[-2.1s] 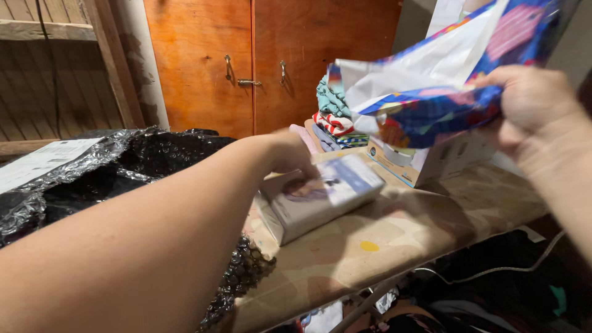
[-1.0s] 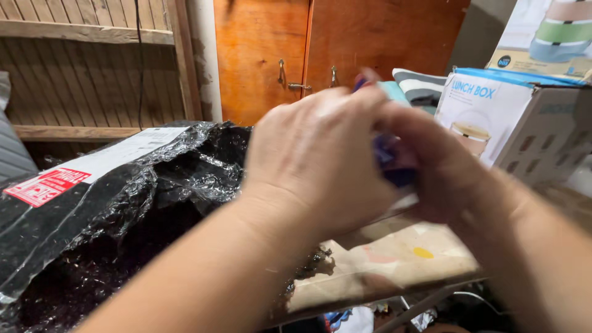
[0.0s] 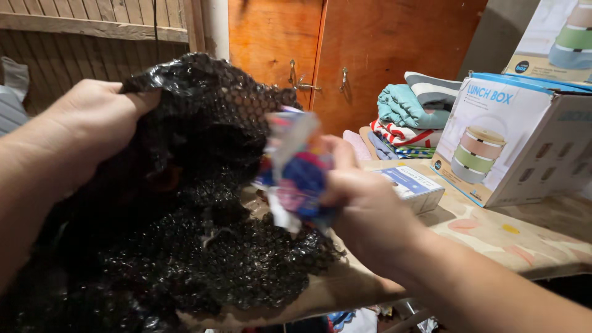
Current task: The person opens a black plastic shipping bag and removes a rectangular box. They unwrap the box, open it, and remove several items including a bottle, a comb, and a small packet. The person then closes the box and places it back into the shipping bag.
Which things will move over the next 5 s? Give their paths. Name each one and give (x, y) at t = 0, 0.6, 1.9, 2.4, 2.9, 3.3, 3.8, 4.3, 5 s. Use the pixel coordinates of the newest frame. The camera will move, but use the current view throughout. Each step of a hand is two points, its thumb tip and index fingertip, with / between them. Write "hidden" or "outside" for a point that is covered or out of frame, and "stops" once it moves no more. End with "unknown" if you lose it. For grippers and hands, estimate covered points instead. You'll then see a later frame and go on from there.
blue patterned wrapping paper: (296, 168) hidden hidden (200, 218) stops
white hair color box: (407, 188) (407, 188) (389, 206) (446, 177) (429, 193) (449, 214) (457, 219) (451, 219) (449, 215)
black plastic shipping bag: (166, 194) (162, 228) (192, 189) stops
left hand: (154, 99)/(153, 130) (208, 126)/(203, 139) (282, 227)/(255, 145) (441, 209)/(397, 151) (414, 170)/(418, 198) (436, 174)/(405, 137) (421, 163)/(418, 146) (424, 160)/(416, 149) (415, 153)/(403, 139)
right hand: (319, 188)/(297, 136) (184, 212)/(172, 186) (387, 230)/(365, 176) (449, 164)/(416, 147) (454, 155)/(399, 167) (462, 166)/(417, 177) (459, 169)/(413, 189) (451, 171)/(411, 174) (453, 168)/(409, 180)

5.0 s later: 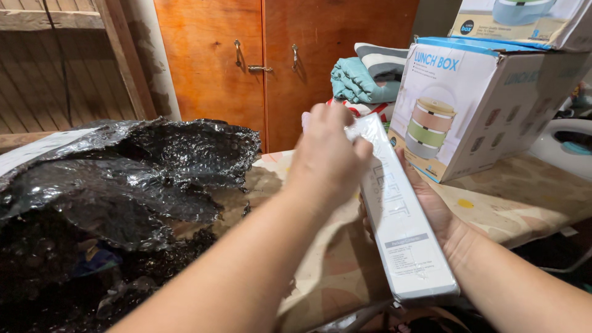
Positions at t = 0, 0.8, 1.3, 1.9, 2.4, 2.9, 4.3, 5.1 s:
white hair color box: (400, 208) (377, 217) (374, 222) (374, 221) (368, 223) (369, 225) (394, 225) (392, 228)
left hand: (363, 138)/(350, 123) (333, 141)/(331, 153) (321, 153)/(322, 157) (321, 152)/(322, 156) (312, 155)/(315, 161) (309, 160)/(313, 158) (339, 143)/(321, 162) (364, 166)/(328, 176)
right hand: (403, 150)/(360, 168) (372, 156)/(337, 171) (360, 160)/(333, 181) (360, 160)/(332, 182) (353, 163)/(325, 188) (349, 167)/(326, 188) (370, 163)/(344, 183) (372, 159)/(341, 175)

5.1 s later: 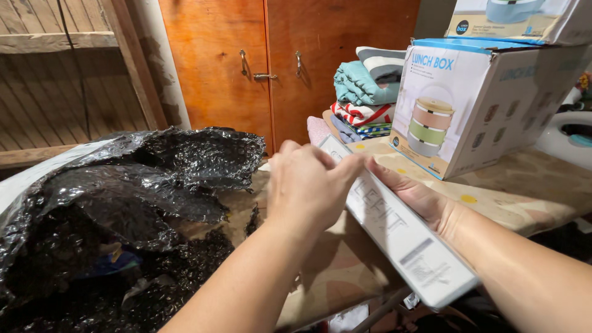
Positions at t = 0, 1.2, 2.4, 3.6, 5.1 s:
white hair color box: (393, 224) (395, 218) (409, 207) (375, 208) (368, 213)
left hand: (363, 164)/(330, 175) (379, 196)/(345, 173) (469, 249)/(398, 175) (389, 238)/(366, 197) (380, 261)/(355, 222)
right hand: (373, 159)/(344, 175) (355, 158)/(340, 165) (368, 153)/(359, 154) (407, 250)/(356, 177) (387, 251)/(384, 211)

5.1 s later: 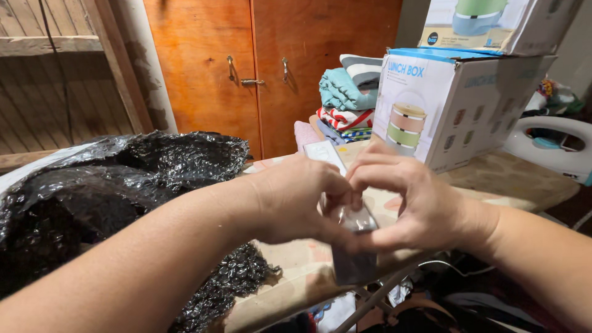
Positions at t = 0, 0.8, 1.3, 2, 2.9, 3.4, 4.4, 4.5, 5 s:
white hair color box: (342, 208) (328, 205) (344, 183) (352, 198) (357, 196) (350, 200) (358, 192) (362, 192) (343, 208)
clear plastic wrap: (350, 213) (338, 212) (372, 204) (325, 185) (311, 204) (311, 216) (332, 218) (335, 219) (343, 183)
left hand: (352, 251)/(331, 217) (343, 240)/(326, 224) (360, 239)/(370, 229) (335, 161)/(304, 178) (308, 165)/(274, 177) (290, 160)/(283, 164) (294, 175)/(283, 188) (291, 177)/(283, 189) (290, 130)/(278, 117)
right hand: (359, 242)/(356, 206) (360, 234)/(352, 197) (385, 238)/(373, 202) (352, 215)/(383, 174) (403, 207)/(379, 168) (295, 190)/(306, 160) (329, 203)/(313, 160) (333, 204)/(318, 160) (336, 228)/(323, 172)

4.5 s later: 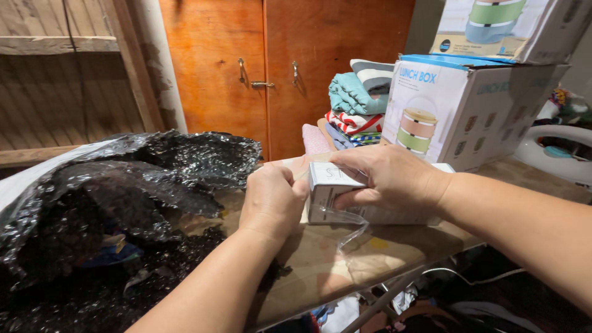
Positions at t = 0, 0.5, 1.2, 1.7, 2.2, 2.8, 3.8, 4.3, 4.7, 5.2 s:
white hair color box: (370, 196) (351, 212) (380, 207) (321, 178) (328, 189) hidden (290, 201) (290, 201) (290, 201) (311, 209)
black plastic shipping bag: (116, 213) (116, 213) (116, 213) (116, 213) (116, 213) (116, 213) (67, 277) (34, 282) outside (8, 265)
clear plastic wrap: (342, 222) (352, 187) (370, 169) (389, 206) (402, 200) (391, 115) (159, 237) (127, 283) hidden hidden
left hand: (299, 180)/(290, 191) (300, 133)/(288, 120) (343, 236)/(317, 196) (294, 167)/(302, 180) (313, 184)/(320, 191) (377, 129)/(364, 109) (40, 233)/(48, 177) (90, 174)/(119, 127) (128, 211)/(123, 178) (155, 252)/(170, 219)
right hand: (341, 208)/(327, 163) (344, 231)/(332, 175) (419, 169)/(408, 178) (396, 199)/(386, 177) (423, 166)/(423, 174) (363, 118)/(330, 120) (176, 215)/(172, 214) (83, 250)/(57, 228) (115, 278)/(98, 272) (299, 185)/(299, 175)

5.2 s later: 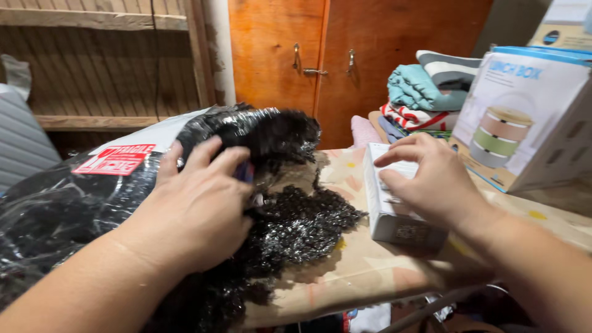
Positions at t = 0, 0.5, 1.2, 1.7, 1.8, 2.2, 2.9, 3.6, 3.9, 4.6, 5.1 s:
white hair color box: (400, 199) (415, 202) (460, 155) (419, 174) (418, 176) (421, 192) (458, 193) (468, 202) (467, 204) (464, 209) (463, 209)
black plastic shipping bag: (139, 213) (192, 198) stops
left hand: (244, 220)/(256, 191) (460, 279)/(372, 195) (489, 163)/(429, 101) (373, 131)/(359, 116) (360, 129)/(358, 112) (391, 189)/(387, 183) (417, 211)/(385, 151) (421, 230)/(408, 193) (416, 229)/(400, 194) (431, 225)/(410, 214) (423, 218)/(403, 212)
right hand: (383, 174)/(380, 163) (378, 184)/(377, 171) (463, 224)/(442, 150) (434, 237)/(433, 162) (434, 236)/(433, 162) (470, 203)/(469, 162) (523, 147)/(480, 153) (542, 161)/(510, 160) (537, 160)/(508, 158) (537, 157)/(510, 162) (530, 158)/(504, 161)

